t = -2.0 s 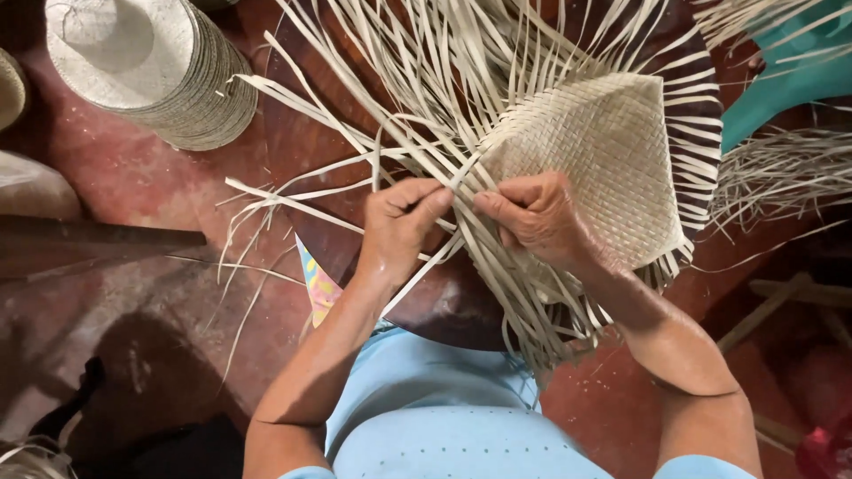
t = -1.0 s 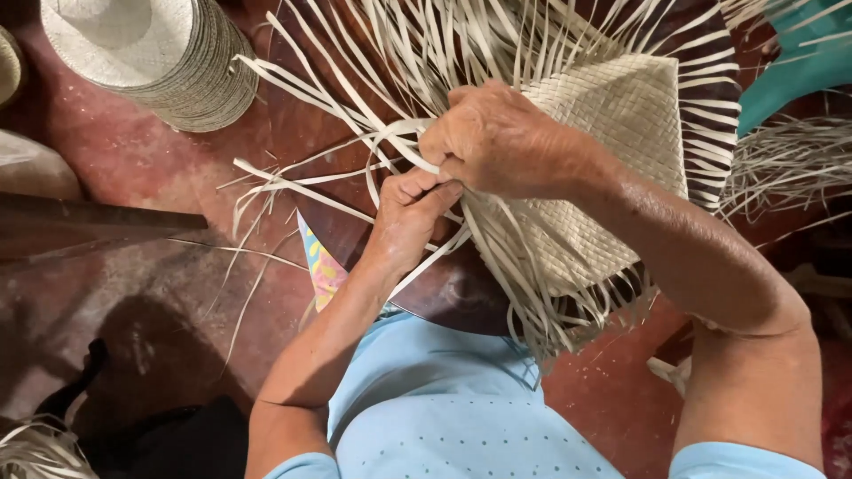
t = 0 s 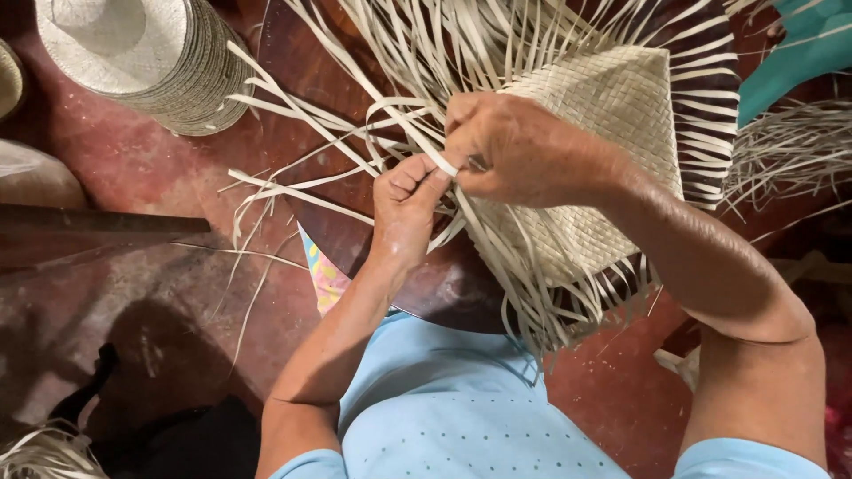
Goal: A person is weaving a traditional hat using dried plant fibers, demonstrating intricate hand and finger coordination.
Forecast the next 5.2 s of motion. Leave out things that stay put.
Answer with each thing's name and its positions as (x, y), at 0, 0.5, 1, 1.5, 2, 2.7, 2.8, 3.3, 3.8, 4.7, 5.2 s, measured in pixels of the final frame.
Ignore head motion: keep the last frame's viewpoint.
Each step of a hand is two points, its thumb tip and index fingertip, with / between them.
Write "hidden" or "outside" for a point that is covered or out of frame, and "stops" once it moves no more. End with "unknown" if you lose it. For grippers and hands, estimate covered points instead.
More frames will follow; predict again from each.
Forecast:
left hand: (452, 164)/(462, 164) (455, 166)/(461, 166) (463, 160)/(470, 165) (454, 161)/(430, 198) (453, 158)/(454, 185) (463, 158)/(469, 164) (463, 157)/(470, 160) (478, 167)/(487, 166) (467, 157)/(469, 176) (475, 153)/(483, 150) (481, 153)/(479, 173)
right hand: (460, 164)/(488, 179) (477, 177)/(510, 198) (490, 191)/(489, 207) (439, 153)/(429, 149) (473, 175)/(492, 190) (491, 175)/(510, 194) (498, 175)/(503, 186) (467, 141)/(456, 165) (457, 135)/(476, 144) (502, 173)/(507, 186) (465, 148)/(450, 142)

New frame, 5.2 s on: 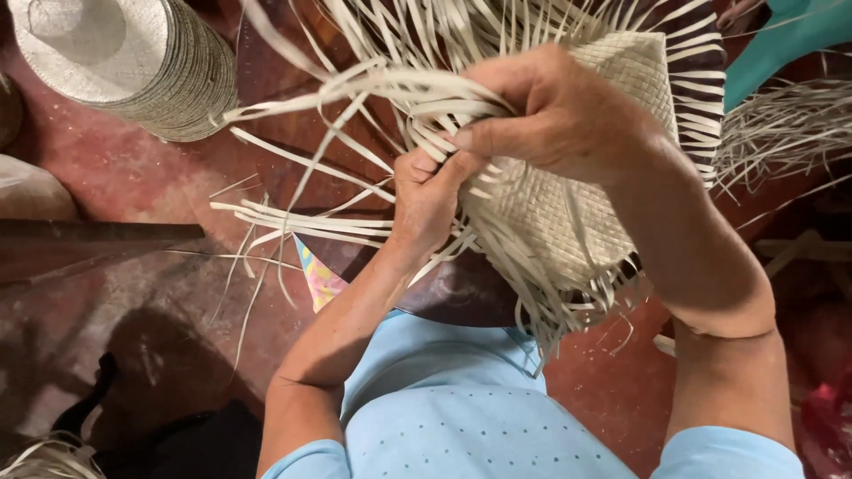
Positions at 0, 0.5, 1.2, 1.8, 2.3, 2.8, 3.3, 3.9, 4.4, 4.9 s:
left hand: (476, 150)/(474, 170) (471, 147)/(441, 187) (476, 132)/(462, 166) (423, 98)/(433, 100) (382, 154)/(376, 162) (461, 131)/(460, 130) (469, 140)/(454, 135) (430, 169)/(430, 161) (456, 164)/(441, 184) (459, 192)/(461, 184)
right hand: (459, 146)/(443, 140) (462, 112)/(485, 119) (590, 140)/(706, 3) (522, 210)/(543, 217) (498, 204)/(536, 226) (460, 86)/(492, 121) (456, 107)/(474, 131) (459, 144)/(480, 165) (480, 181)/(495, 210) (483, 190)/(503, 225)

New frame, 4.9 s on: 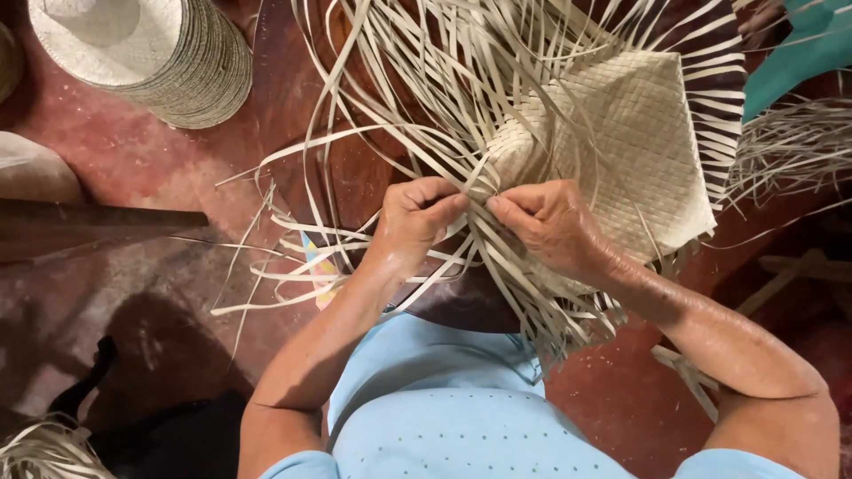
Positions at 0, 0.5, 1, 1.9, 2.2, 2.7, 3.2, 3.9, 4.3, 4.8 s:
left hand: (466, 198)/(468, 191) (463, 195)/(473, 195) (453, 193)/(463, 176) (468, 168)/(467, 181) (468, 176)/(470, 174) (467, 173)/(474, 171) (471, 177)/(483, 184) (465, 156)/(476, 170) (476, 170)/(450, 179) (480, 158)/(482, 156)
right hand: (491, 198)/(509, 234) (460, 164)/(490, 195) (463, 147)/(483, 177) (460, 201)/(458, 211) (487, 186)/(509, 199) (499, 202)/(500, 214) (463, 161)/(449, 177) (484, 181)/(487, 197) (472, 182)/(504, 180) (497, 177)/(502, 192)

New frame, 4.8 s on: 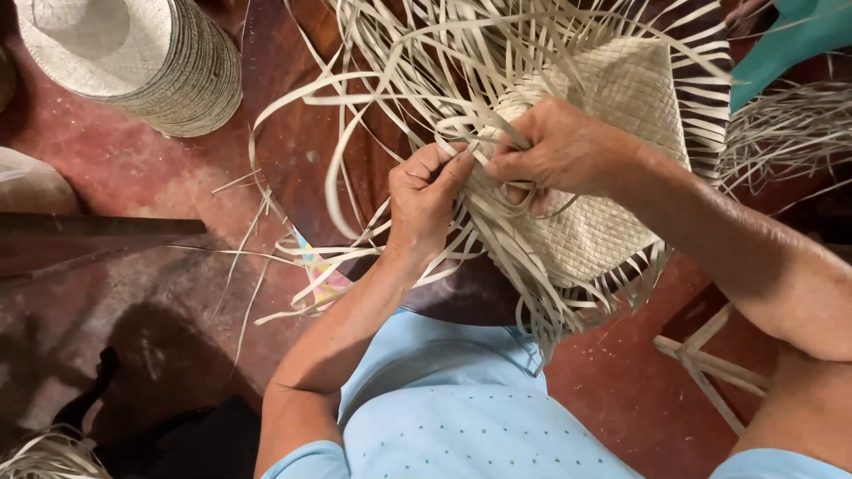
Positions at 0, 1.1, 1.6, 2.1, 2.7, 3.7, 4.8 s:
left hand: (473, 152)/(475, 150) (472, 160)/(482, 144) (461, 154)/(472, 155) (478, 150)/(485, 159) (489, 149)/(496, 150) (475, 149)/(474, 170) (459, 151)/(470, 147)
right hand: (492, 170)/(497, 185) (468, 148)/(476, 142) (501, 179)/(519, 196) (520, 170)/(545, 204) (508, 166)/(525, 194) (476, 132)/(483, 126) (454, 194)/(431, 186)

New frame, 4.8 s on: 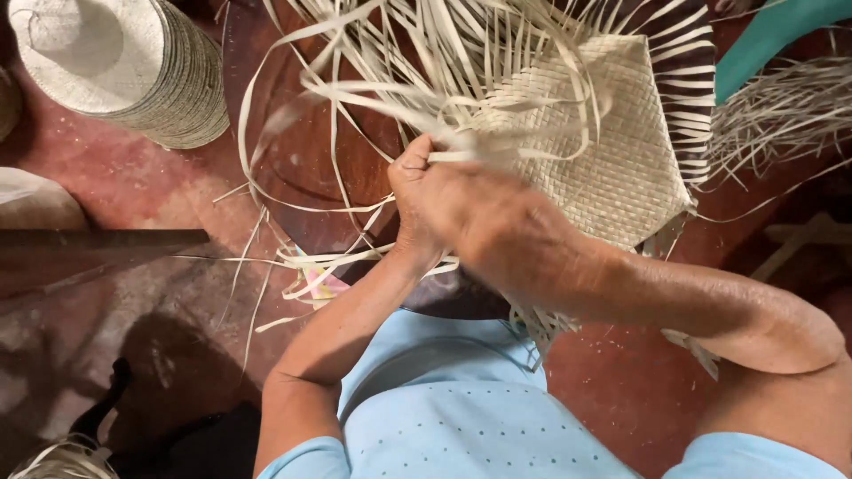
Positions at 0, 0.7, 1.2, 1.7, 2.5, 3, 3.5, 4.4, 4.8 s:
partly woven straw hat with loose fiber strips: (570, 153) (565, 152) (565, 150) (567, 153) (571, 158) (566, 165) (554, 173) (534, 131) (552, 141)
left hand: (449, 153)/(459, 148) (309, 42)/(313, 55) (413, 189)/(414, 172) (474, 226)/(476, 192) (259, 21)/(241, 7) (384, 160)/(333, 113) (400, 103)/(375, 94) (393, 111)/(423, 121) (385, 145)/(380, 143)
right hand: (442, 198)/(418, 192) (497, 252)/(537, 244) (516, 254)/(536, 229) (506, 293)/(526, 253) (537, 294)/(538, 273) (488, 196)/(502, 190) outside (465, 200)/(497, 215) (508, 241)/(520, 246)

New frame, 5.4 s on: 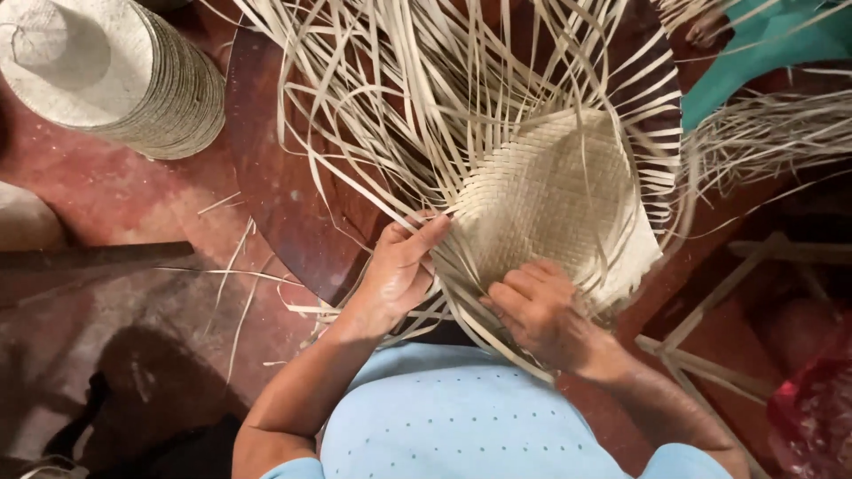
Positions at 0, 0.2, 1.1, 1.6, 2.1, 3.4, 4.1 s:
partly woven straw hat with loose fiber strips: (551, 210) (545, 216) (543, 218) (547, 218) (546, 212) (539, 205) (518, 212)
left hand: (445, 225)/(447, 220) (454, 220)/(448, 218) (443, 215)/(453, 218) (461, 213)/(452, 217) (451, 299)/(448, 292) (429, 240)/(421, 252) (428, 276)/(426, 276)
right hand: (483, 301)/(496, 301) (492, 253)/(491, 246) (434, 207)/(429, 213) (454, 238)/(488, 251) (465, 266)/(506, 291) (479, 291)/(498, 299) (445, 288)/(488, 312)

